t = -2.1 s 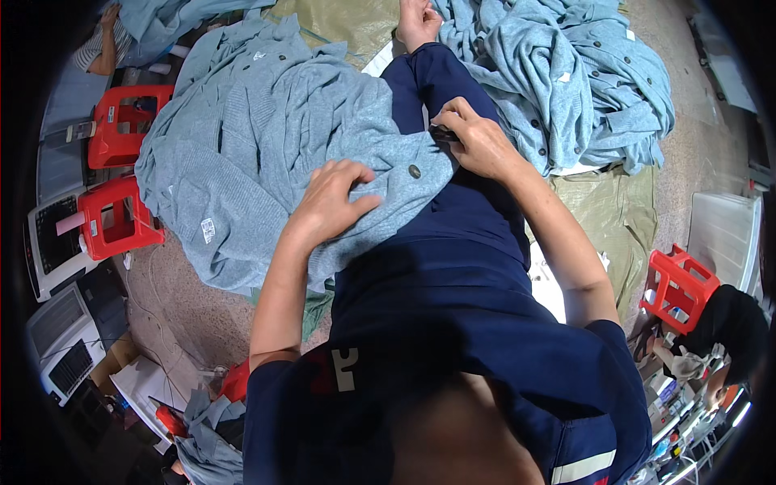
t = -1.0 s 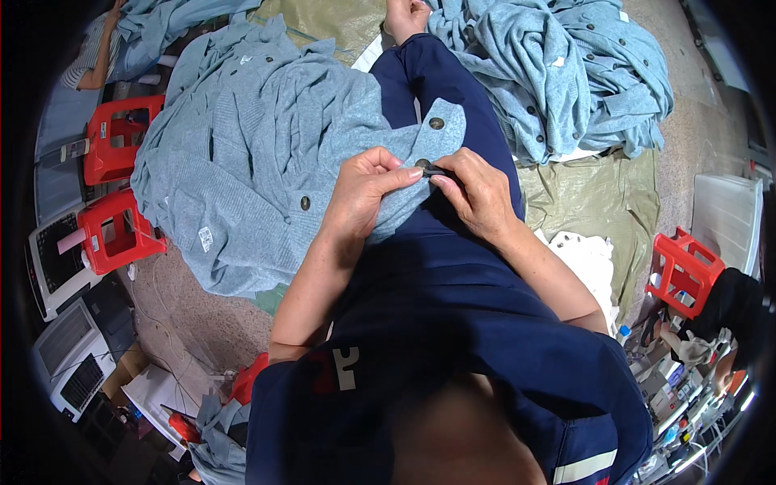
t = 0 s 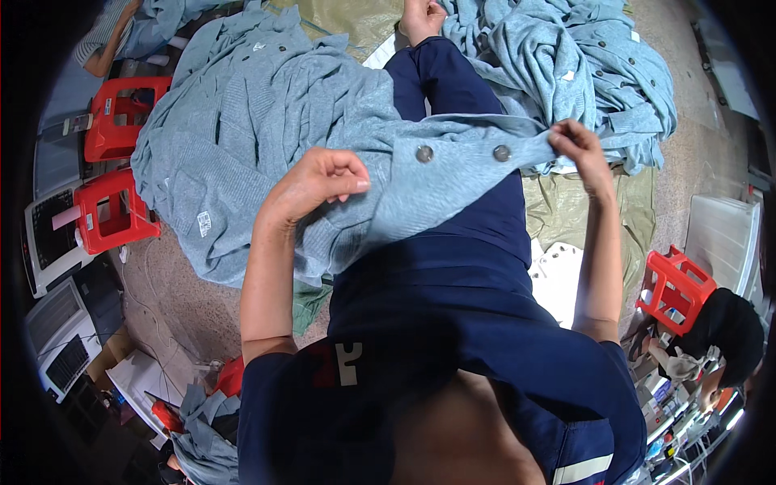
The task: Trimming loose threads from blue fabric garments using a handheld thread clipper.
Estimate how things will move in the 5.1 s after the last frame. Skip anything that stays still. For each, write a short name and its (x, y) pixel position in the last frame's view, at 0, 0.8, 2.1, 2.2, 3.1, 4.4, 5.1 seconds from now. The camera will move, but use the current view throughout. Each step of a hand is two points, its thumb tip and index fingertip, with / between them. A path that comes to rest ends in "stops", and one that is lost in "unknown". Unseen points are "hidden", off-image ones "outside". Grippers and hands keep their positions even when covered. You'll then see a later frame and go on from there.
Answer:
black thread clipper: hidden hidden hidden hidden (551, 191) (490, 122) (548, 92)
blue buttoned cardigan: (406, 182) (419, 185) hidden hidden (421, 172) (394, 199) (396, 197)
left hand: (368, 184)/(362, 187) (417, 128)/(415, 120) unknown
right hand: (549, 135)/(548, 134) (513, 161)/(516, 157) unknown

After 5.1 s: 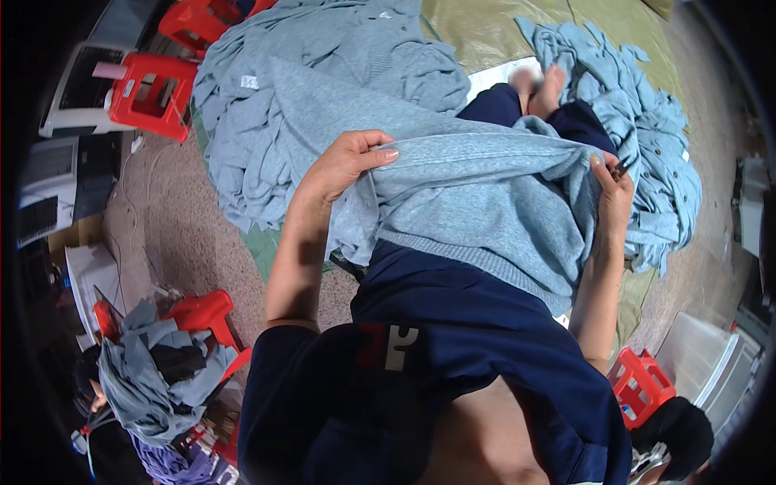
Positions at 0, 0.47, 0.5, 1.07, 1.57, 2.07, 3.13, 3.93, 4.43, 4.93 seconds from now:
black thread clipper: (617, 172) (616, 169) (613, 170) (649, 257) (538, 275) (515, 237) (526, 194) (581, 258) (543, 213) (533, 196)
blue buttoned cardigan: (473, 200) (469, 191) (467, 184) (498, 178) (518, 157) (505, 144) (514, 143) (526, 164) (520, 136) (511, 141)
left hand: (397, 155)/(400, 156) (417, 121)/(418, 121) (420, 91)/(420, 94) (281, 102)/(289, 95) (525, 200)/(520, 191) (499, 202)/(496, 185) (513, 160)/(520, 151) (510, 151)/(507, 149) (520, 195)/(520, 169) (503, 189)/(506, 169)
right hand: (592, 157)/(589, 154) (594, 162)/(593, 156) (596, 166)/(596, 160) (641, 249)/(652, 236) (537, 239)/(542, 222) (512, 213)/(517, 201) (540, 182)/(550, 167) (578, 218)/(584, 198) (526, 189)/(539, 183) (516, 187)/(535, 178)

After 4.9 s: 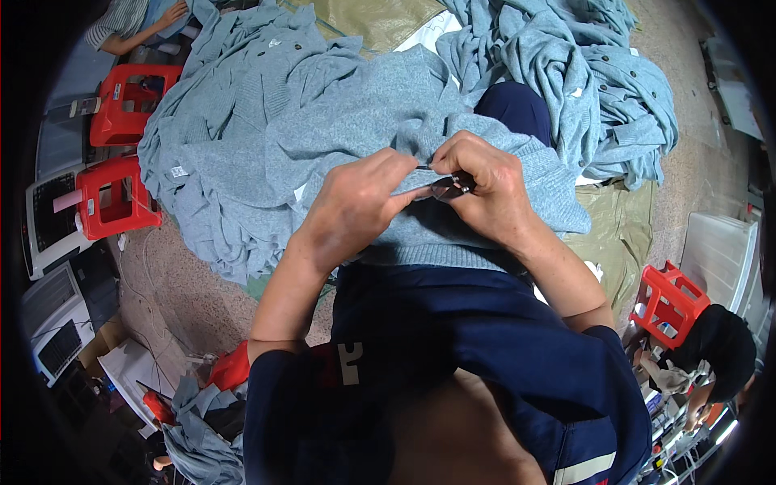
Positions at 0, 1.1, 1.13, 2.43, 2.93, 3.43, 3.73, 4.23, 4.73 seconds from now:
black thread clipper: (452, 187) (516, 170) (517, 167) (460, 181) (495, 175) (499, 268) (461, 241) (444, 212) (467, 209)
blue buttoned cardigan: (406, 139) (418, 175) (417, 175) (418, 146) (424, 169) (423, 155) (421, 139) (410, 146) (412, 148)
left hand: (417, 193)/(410, 172) (319, 183)/(322, 166) (323, 181)/(328, 164) (420, 192)/(391, 190) (372, 193)/(367, 183) (406, 201)/(406, 184) (422, 188)/(421, 173) (419, 213)/(402, 194) (424, 209)/(412, 209)
right hand: (432, 183)/(446, 169) (520, 170)/(513, 151) (520, 167)/(514, 148) (437, 184)/(442, 169) (499, 176)/(495, 160) (472, 219)/(463, 204) (441, 207)/(443, 201) (424, 204)/(430, 186) (430, 199)/(454, 192)

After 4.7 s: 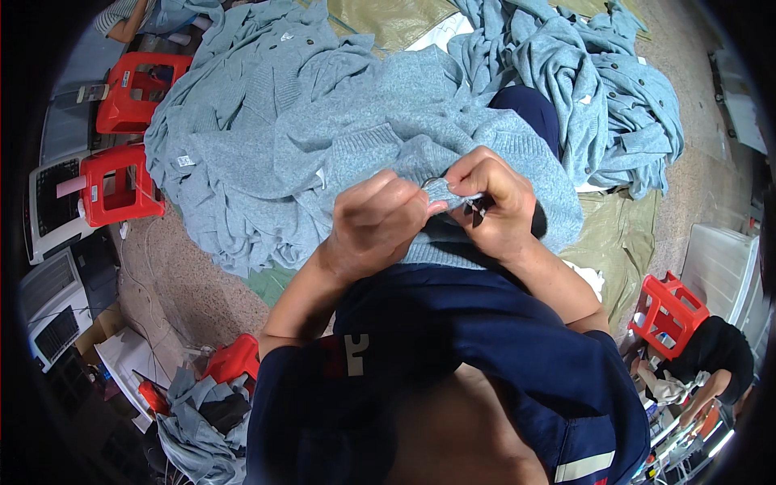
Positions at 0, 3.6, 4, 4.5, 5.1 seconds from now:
black thread clipper: (477, 209) hidden hidden (501, 183) (551, 172)
blue buttoned cardigan: hidden (275, 200) (209, 157) (375, 180) (417, 163)
left hand: (433, 207)/(422, 206) (210, 342)/(153, 312) unknown
right hand: (439, 197)/(465, 191) (379, 115)/(359, 104) outside (503, 197)/(498, 169) (532, 174)/(544, 154)

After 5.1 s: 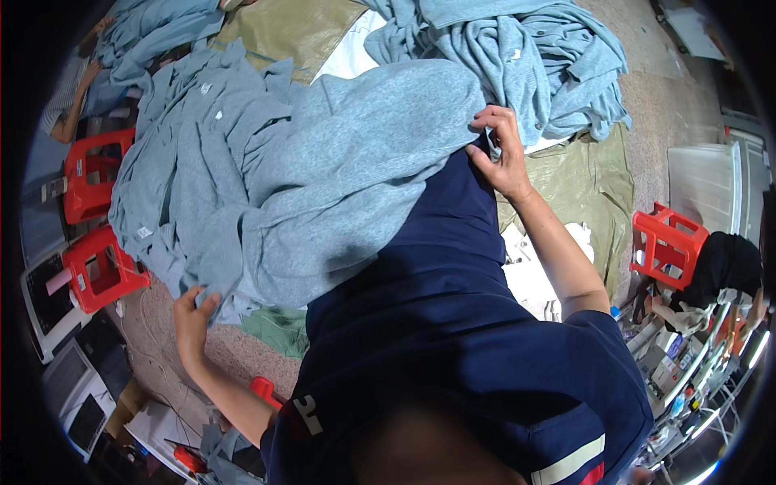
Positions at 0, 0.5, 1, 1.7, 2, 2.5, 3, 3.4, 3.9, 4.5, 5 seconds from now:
black thread clipper: (489, 141) (598, 111) (663, 100) (700, 72) (670, 56) (600, 33) (393, 138) (384, 285) (388, 229) (394, 184) (422, 158)
blue buttoned cardigan: (346, 176) (338, 177) (332, 186) (283, 221) (324, 218) (362, 217) (354, 216) (367, 190) (367, 185) (371, 204) (382, 201)
left hand: (216, 299)/(211, 298) (191, 280)/(182, 281) (122, 272)/(125, 270) unknown
right hand: (469, 150)/(474, 125) (471, 91)/(471, 75) (632, 80)/(630, 69) (686, 63)/(672, 40) unknown

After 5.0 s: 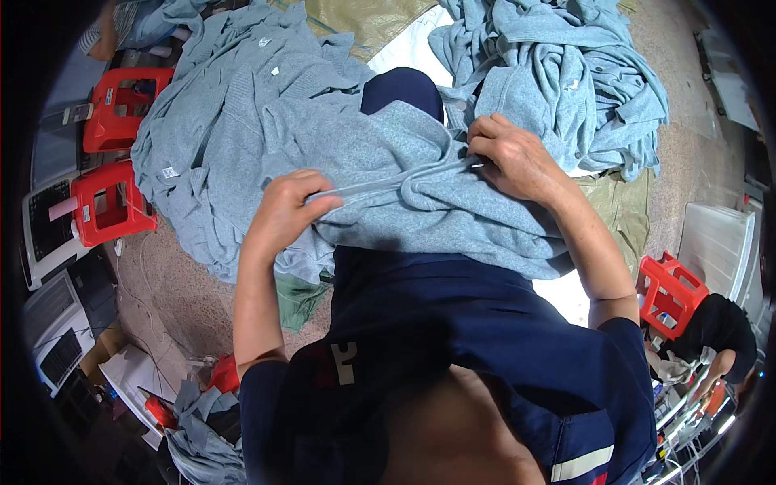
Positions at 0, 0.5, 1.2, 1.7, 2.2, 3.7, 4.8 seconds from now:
black thread clipper: (480, 162) (473, 236) (444, 181) (448, 197) (475, 184) (441, 220) (428, 201)
blue buttoned cardigan: (436, 194) (432, 173) (410, 168) (436, 152) (425, 189) (426, 171) (419, 180)
left hand: (340, 201)/(328, 192) (401, 169)/(396, 166) (409, 203)/(404, 179) (399, 190)/(391, 182) (293, 227)/(293, 217) (408, 188)/(403, 165) (382, 179)/(379, 160)
right hand: (486, 161)/(478, 148) (435, 190)/(440, 186) (429, 189)/(420, 171) (436, 176)/(432, 163) (480, 189)/(469, 177) (420, 190)/(422, 182) (420, 190)/(402, 174)

